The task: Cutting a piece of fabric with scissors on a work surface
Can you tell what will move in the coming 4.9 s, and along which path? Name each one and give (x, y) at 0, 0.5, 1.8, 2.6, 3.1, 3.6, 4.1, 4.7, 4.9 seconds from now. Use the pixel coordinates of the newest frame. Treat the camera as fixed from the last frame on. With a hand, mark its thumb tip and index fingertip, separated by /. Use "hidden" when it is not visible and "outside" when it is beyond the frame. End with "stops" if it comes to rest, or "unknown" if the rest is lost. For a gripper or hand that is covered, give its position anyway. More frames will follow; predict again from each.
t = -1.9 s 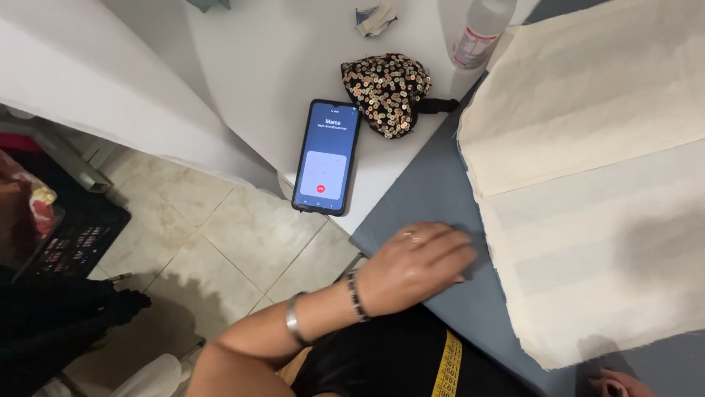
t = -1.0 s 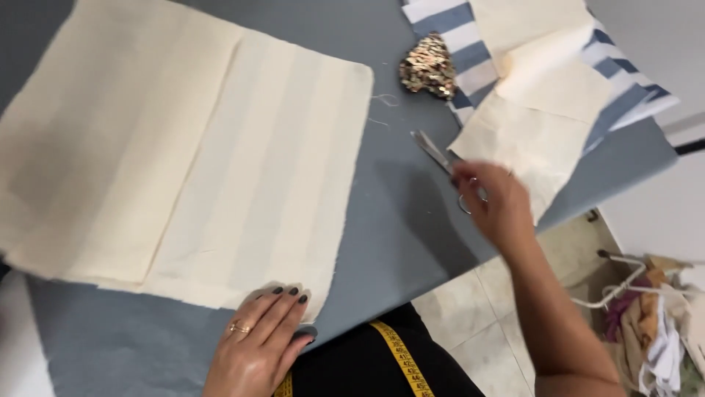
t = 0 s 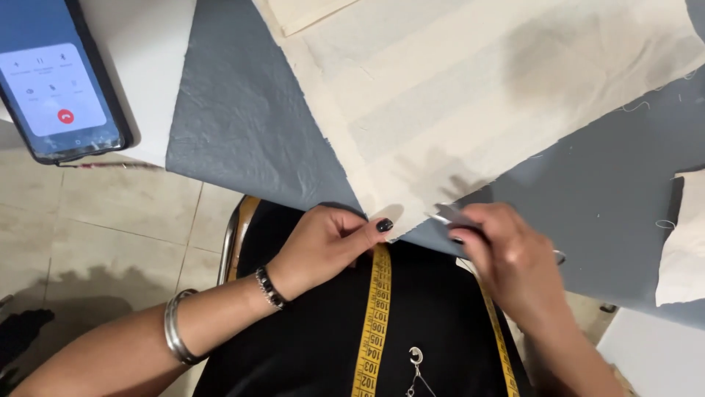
large cream fabric panel with striped underside: (452, 72) (449, 88) (443, 91) (459, 87) (468, 95) (471, 93) (479, 68) (472, 61) (470, 63)
silver metal scissors: (479, 227) (451, 250) (428, 247) (439, 239) (444, 239) (448, 236) (516, 231) (456, 249) (455, 247)
left hand: (390, 227)/(348, 257) (377, 240)/(385, 241) (389, 243)/(389, 235) (388, 250)/(349, 223) (393, 235)/(407, 224) (398, 238)/(411, 240) (435, 222)/(456, 208) (423, 231)/(443, 219) (425, 231)/(444, 220)
right hand: (456, 234)/(464, 215) (419, 242)/(421, 235) (394, 250)/(394, 228) (413, 240)/(416, 223) (419, 238)/(420, 220) (421, 237)/(423, 216) (511, 247)/(502, 229) (452, 253)/(457, 271) (451, 252)/(457, 271)

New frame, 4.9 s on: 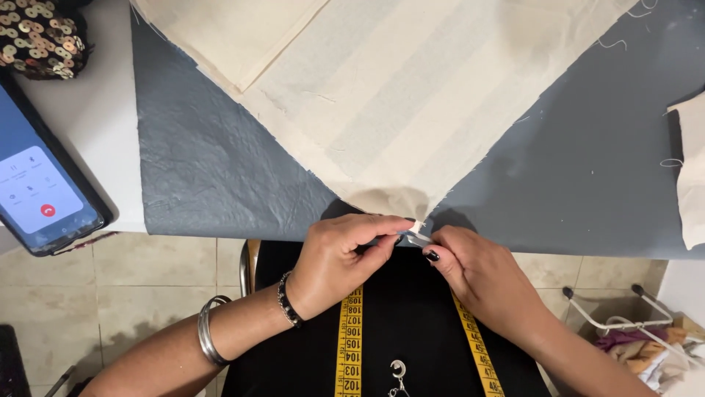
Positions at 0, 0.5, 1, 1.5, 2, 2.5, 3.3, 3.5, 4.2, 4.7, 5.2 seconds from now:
large cream fabric panel with striped underside: (380, 72) (380, 71) (379, 86) (381, 87) (386, 89) (385, 84) (377, 86) (377, 91) (370, 102) stops
silver metal scissors: (435, 244) (439, 241) (446, 240) (452, 230) (454, 229) (548, 277) (532, 280) (509, 294) (483, 280) (479, 278) (519, 246)
left hand: (395, 238)/(409, 223) (395, 238)/(410, 223) (387, 243)/(372, 248) (406, 257)/(402, 214) (403, 237)/(418, 234) (401, 233)/(418, 222) (404, 233)/(418, 215) (411, 230)/(425, 210) (409, 237)/(423, 213) stops
right hand: (432, 250)/(446, 266) (425, 247)/(447, 263) (413, 242)/(404, 226) (427, 228)/(422, 222) (436, 226)/(430, 224) (471, 324)/(450, 303) (545, 322)/(500, 300) (540, 348)/(492, 325) (509, 311)/(523, 305) (504, 300)/(519, 296) (512, 294)/(509, 265)

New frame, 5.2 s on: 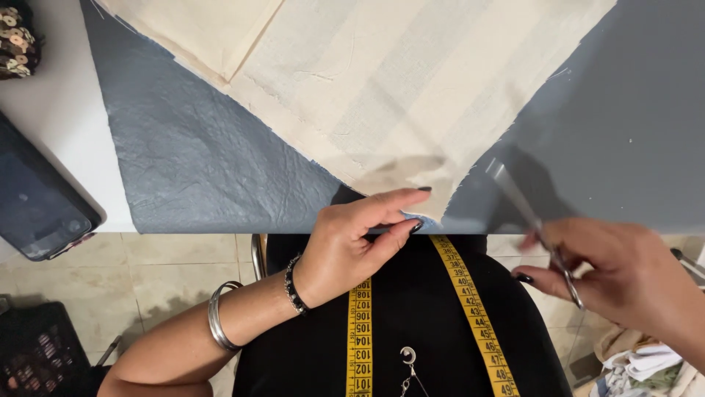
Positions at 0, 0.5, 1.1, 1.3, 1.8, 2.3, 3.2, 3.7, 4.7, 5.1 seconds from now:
large cream fabric panel with striped underside: (358, 72) (369, 63) (369, 58) (375, 53) (363, 48) (361, 55) (365, 53) stops
silver metal scissors: (538, 229) (456, 166) (458, 169) (492, 157) (537, 260) (513, 241) (487, 166) (517, 145) (574, 200) (523, 250)
left hand: (410, 229)/(422, 196) (408, 228)/(405, 178) (423, 220)/(396, 199) (432, 223)/(443, 219) (446, 214)/(459, 197) (440, 216)/(457, 195) (435, 214)/(457, 162) (439, 216)/(454, 174) (443, 208)/(464, 189) (439, 210)/(461, 185)
right hand: (528, 282)/(526, 250) (435, 215)/(442, 214) (441, 218)/(444, 219) (460, 207)/(460, 205) (545, 293)/(572, 286) (534, 266)/(558, 265) (466, 216)/(466, 186) (476, 193)/(479, 196) (524, 261)/(559, 238) (547, 280)/(563, 274)

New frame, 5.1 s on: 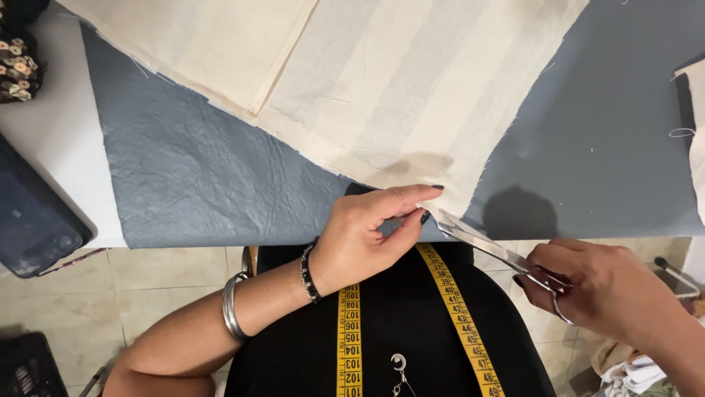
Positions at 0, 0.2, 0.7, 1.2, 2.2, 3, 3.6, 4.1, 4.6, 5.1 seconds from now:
silver metal scissors: (504, 256) (515, 279) (506, 248) (504, 250) (498, 246) (467, 166) (485, 168) (513, 148) (528, 252) (518, 240)
left hand: (419, 217)/(436, 192) (420, 215)/(434, 198) (417, 214)/(430, 211) (420, 214)/(433, 201) (418, 217)/(434, 199) (417, 223)/(415, 196) (432, 198)/(416, 180) (439, 210)/(465, 202) (443, 207)/(458, 188) (439, 208)/(459, 191)
right hand: (528, 284)/(543, 278) (532, 299)/(549, 303) (523, 279)/(551, 283) (520, 281)/(544, 282) (508, 274)/(535, 274) (449, 199)/(454, 195) (462, 200)/(468, 202) (479, 188)/(484, 191) (536, 305)/(581, 283) (523, 286)/(568, 266)

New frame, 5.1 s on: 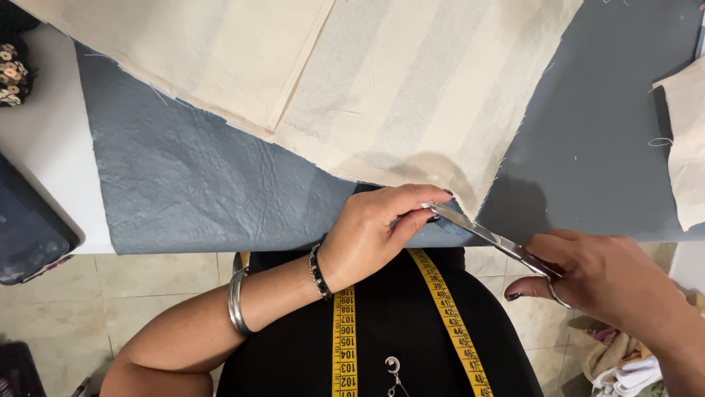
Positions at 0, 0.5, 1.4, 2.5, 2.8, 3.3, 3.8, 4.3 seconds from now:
large cream fabric panel with striped underside: (331, 83) (330, 80) (338, 56) (336, 73) (334, 72) (337, 68) (330, 58) (338, 33)
silver metal scissors: (507, 246) (553, 244) (465, 166) (501, 239) (498, 235) (552, 213) (431, 177) (451, 165)
left hand: (428, 214)/(447, 197) (432, 214)/(448, 194) (446, 218)/(442, 193) (427, 201)/(452, 188) (428, 201)/(451, 187) (432, 204)/(455, 183) (423, 204)/(419, 184) (436, 202)/(425, 191)
right hand: (511, 291)/(555, 271) (537, 300)/(532, 265) (462, 202)/(481, 208) (502, 284)/(553, 267) (501, 277)/(546, 262) (518, 280)/(521, 213) (450, 187)/(478, 205) (458, 189)/(483, 205)

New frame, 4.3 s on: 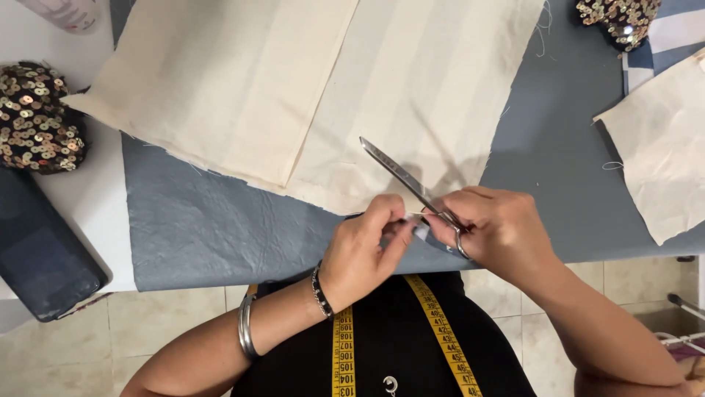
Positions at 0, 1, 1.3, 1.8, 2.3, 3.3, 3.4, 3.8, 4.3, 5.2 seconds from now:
large cream fabric panel with striped underside: (319, 99) (320, 117) (316, 117) (319, 113) (317, 124) (318, 135) (318, 135) (318, 134) (321, 132) (324, 128)
silver metal scissors: (419, 194) (468, 254) (467, 252) (406, 199) (395, 225) (400, 216) (401, 215) (412, 206) (419, 189) (468, 216)
left hand: (410, 227)/(400, 217) (399, 225)/(416, 212) (400, 225)/(417, 207) (407, 246)/(396, 238) (399, 273)/(397, 259) (394, 268)/(394, 250) (395, 268)/(394, 250) (402, 274)/(400, 253) (413, 279)/(408, 236) (416, 211)/(395, 224)
right hand: (427, 214)/(448, 225) (479, 303)/(521, 281) (478, 291)/(518, 275) (421, 232)/(419, 199) (417, 240)/(418, 228) (420, 236)/(423, 229) (419, 234)/(426, 229) (423, 228)/(427, 225) (429, 216)/(433, 223) (468, 261)/(492, 240)

